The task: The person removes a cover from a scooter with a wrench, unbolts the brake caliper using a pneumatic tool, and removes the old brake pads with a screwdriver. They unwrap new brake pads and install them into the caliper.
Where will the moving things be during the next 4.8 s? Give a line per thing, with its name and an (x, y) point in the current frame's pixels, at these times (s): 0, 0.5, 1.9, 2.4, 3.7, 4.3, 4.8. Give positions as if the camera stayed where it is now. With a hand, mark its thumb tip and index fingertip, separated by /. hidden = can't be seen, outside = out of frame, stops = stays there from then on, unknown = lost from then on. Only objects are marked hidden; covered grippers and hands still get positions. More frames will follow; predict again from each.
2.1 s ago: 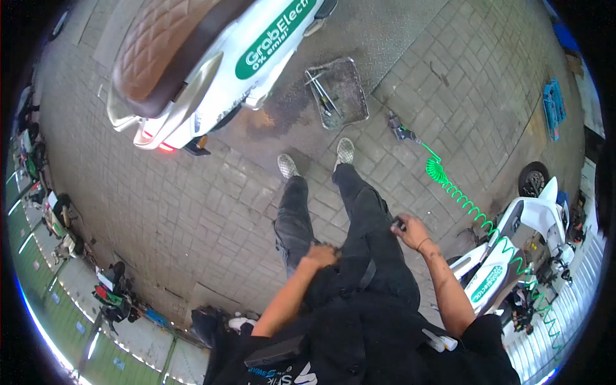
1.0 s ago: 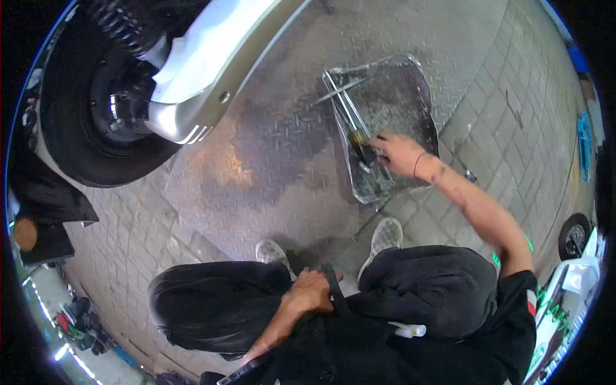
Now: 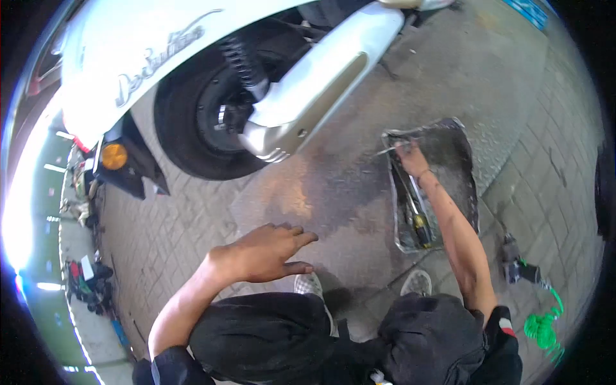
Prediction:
metal T-handle socket wrench: (412, 183) (404, 213) (340, 180) (329, 174) (314, 183) (318, 183) (325, 184)
left hand: (310, 267)/(311, 236) (368, 227)/(371, 215) (444, 231)/(439, 197) (358, 269)/(355, 241) (288, 172)/(289, 169) (240, 142)/(239, 145) (237, 149)/(233, 148)
right hand: (391, 143)/(407, 134) (460, 228)/(446, 224) (398, 229)/(392, 223) (402, 226)/(390, 196) (355, 213)/(363, 199) (352, 202)/(358, 195) (354, 196)/(361, 193)

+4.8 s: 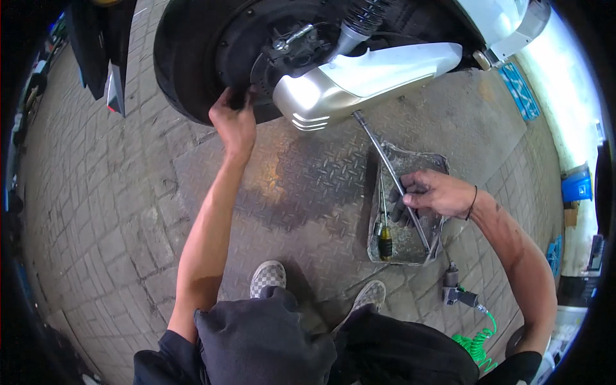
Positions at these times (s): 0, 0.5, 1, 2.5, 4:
metal T-handle socket wrench: (397, 181) (393, 183) (382, 179) (373, 183) (451, 243)
white and silver swingarm cover: (361, 83) (364, 80) (369, 78) (367, 82) (364, 177)
left hand: (255, 90)/(246, 86) (324, 121)/(280, 86) (314, 122)/(298, 88) (312, 124)/(299, 88) (288, 223)/(298, 206)
right hand: (399, 200)/(396, 199) (391, 198)/(391, 190) (387, 200)/(389, 193) (374, 189)/(374, 193) (440, 242)/(453, 237)

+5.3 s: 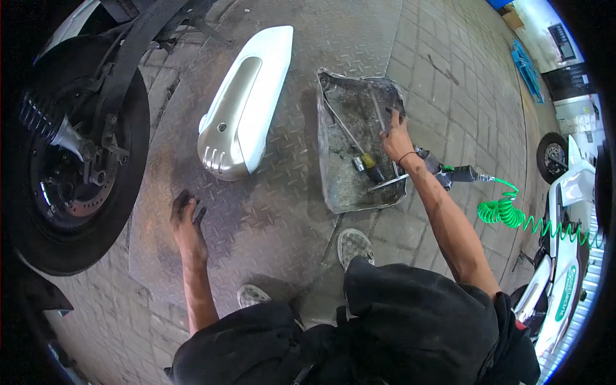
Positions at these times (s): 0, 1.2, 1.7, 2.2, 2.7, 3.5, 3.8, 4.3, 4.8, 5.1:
pneumatic impact wrench with green hose: (445, 172) (440, 173) (442, 180) (412, 239) (216, 288) (200, 264) (202, 275) (194, 262) (195, 263) (197, 279)
small chrome socket: (358, 165) (264, 240) (265, 239) hidden hidden hidden hidden hidden hidden hidden
left hand: (189, 200)/(188, 190) (277, 224)/(282, 219) (276, 227)/(283, 224) (359, 233)/(360, 217) (212, 262)/(231, 235) (195, 251)/(208, 221) (193, 257)/(214, 226) (177, 260)/(179, 232) (175, 261)/(182, 230) (195, 263)/(203, 235)
right hand: (384, 130)/(392, 109) (440, 188)/(446, 182) (446, 170)/(451, 176) (423, 230)/(433, 224) (213, 322)/(202, 296) (210, 292)/(184, 267) (207, 298)/(186, 282) (233, 286)/(225, 250) (233, 286)/(217, 246) (209, 309)/(180, 279)

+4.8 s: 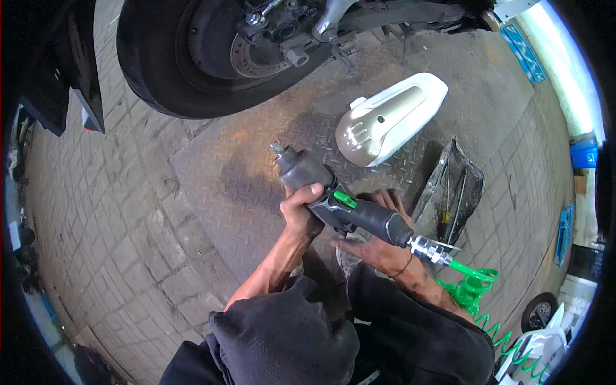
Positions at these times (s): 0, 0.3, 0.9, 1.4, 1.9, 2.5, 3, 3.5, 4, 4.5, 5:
pneumatic impact wrench with green hose: (334, 200) (345, 215) (350, 212) (375, 221) (370, 233) (369, 229) (371, 220) (362, 177) (340, 105) (333, 106) (335, 107)
small chrome socket: hidden hidden hidden (298, 176) (297, 167) (306, 170) (300, 162) (292, 111) (267, 79) (242, 48) (250, 49)
left hand: (310, 185)/(320, 165) (327, 201)/(339, 183) (325, 192)/(350, 185) (300, 187)/(306, 144) (283, 157)/(305, 148) (289, 155)/(310, 152) (293, 156)/(315, 147) (286, 104)/(311, 96) (248, 49)/(285, 46) (249, 48)/(281, 43) (252, 51)/(294, 43)
right hand: (338, 241)/(356, 201) (329, 248)/(344, 204) (341, 247)/(351, 229) (369, 248)/(385, 228) (365, 261)/(381, 239) (370, 252)/(385, 230) (391, 225)/(401, 203) (389, 171)/(397, 152) (359, 60)/(360, 48) (321, 82)/(317, 60) (348, 66)/(352, 34)

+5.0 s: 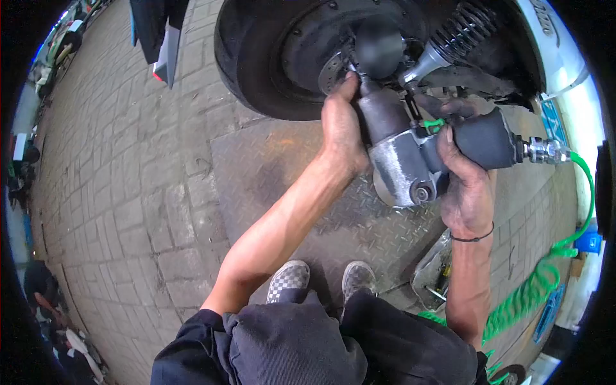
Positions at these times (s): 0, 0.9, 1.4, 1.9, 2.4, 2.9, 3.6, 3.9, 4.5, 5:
pneumatic impact wrench with green hose: (412, 152) (418, 155) (404, 157) (400, 149) (410, 158) (417, 182) (454, 202) (486, 157) (469, 136) (459, 134)
small chrome socket: (358, 75) (359, 77) (360, 79) (354, 72) (361, 79) (358, 96) (401, 134) (437, 88) (417, 77) (404, 70)
small metal bolt: hidden hidden hidden hidden hidden (345, 81) (319, 199) (311, 228) stops
left hand: (349, 75)/(387, 83) (355, 78)/(373, 84) (351, 83)/(373, 91) (341, 74)/(371, 82) (341, 62)/(369, 69) (338, 82)/(358, 84) (324, 209)/(322, 205) (334, 207)/(326, 203) (433, 91)/(435, 100) (442, 95)/(385, 94)
right hand: (443, 128)/(449, 103) (457, 124)/(454, 110) (438, 143)/(450, 121) (452, 126)/(453, 115) (439, 137)/(452, 120) (433, 175)/(448, 157) (443, 206)/(456, 183) (484, 138)/(491, 126) (499, 103)/(493, 90) (491, 114)/(483, 99)

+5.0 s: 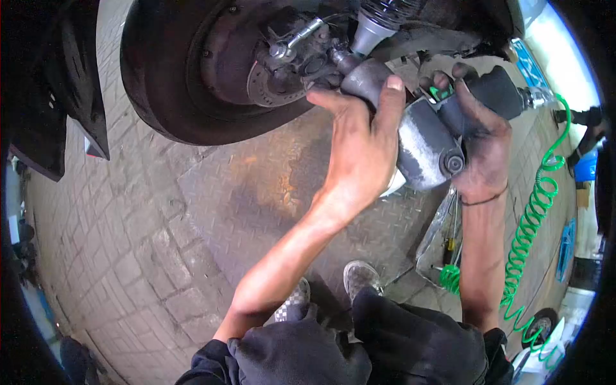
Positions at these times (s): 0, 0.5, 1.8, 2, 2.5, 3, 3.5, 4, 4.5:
pneumatic impact wrench with green hose: (424, 125) (421, 125) (423, 169) (424, 228) (402, 281) (398, 287) stops
screwdriver with yellow and black handle: (450, 244) (450, 244) (450, 244) (450, 244) (450, 244) (450, 244) (450, 244) (454, 230) (375, 231)
small chrome socket: (340, 57) (339, 54) (346, 67) (357, 143) (378, 244) (390, 272) stops
left hand: (391, 78)/(326, 91) (365, 74)/(366, 85) (370, 108)/(342, 93) (332, 135)/(340, 120) (234, 210)/(231, 204) (249, 186)/(247, 179) (250, 181)/(248, 169) (287, 241)/(281, 225) (370, 267)/(366, 233)
right hand: (463, 84)/(448, 66) (471, 83)/(449, 57) (448, 174)/(461, 148) (445, 249)/(458, 227) (400, 289)/(408, 277) (399, 304)/(403, 294) (400, 309)/(399, 300) (446, 241)/(456, 231) (384, 227)/(384, 200)

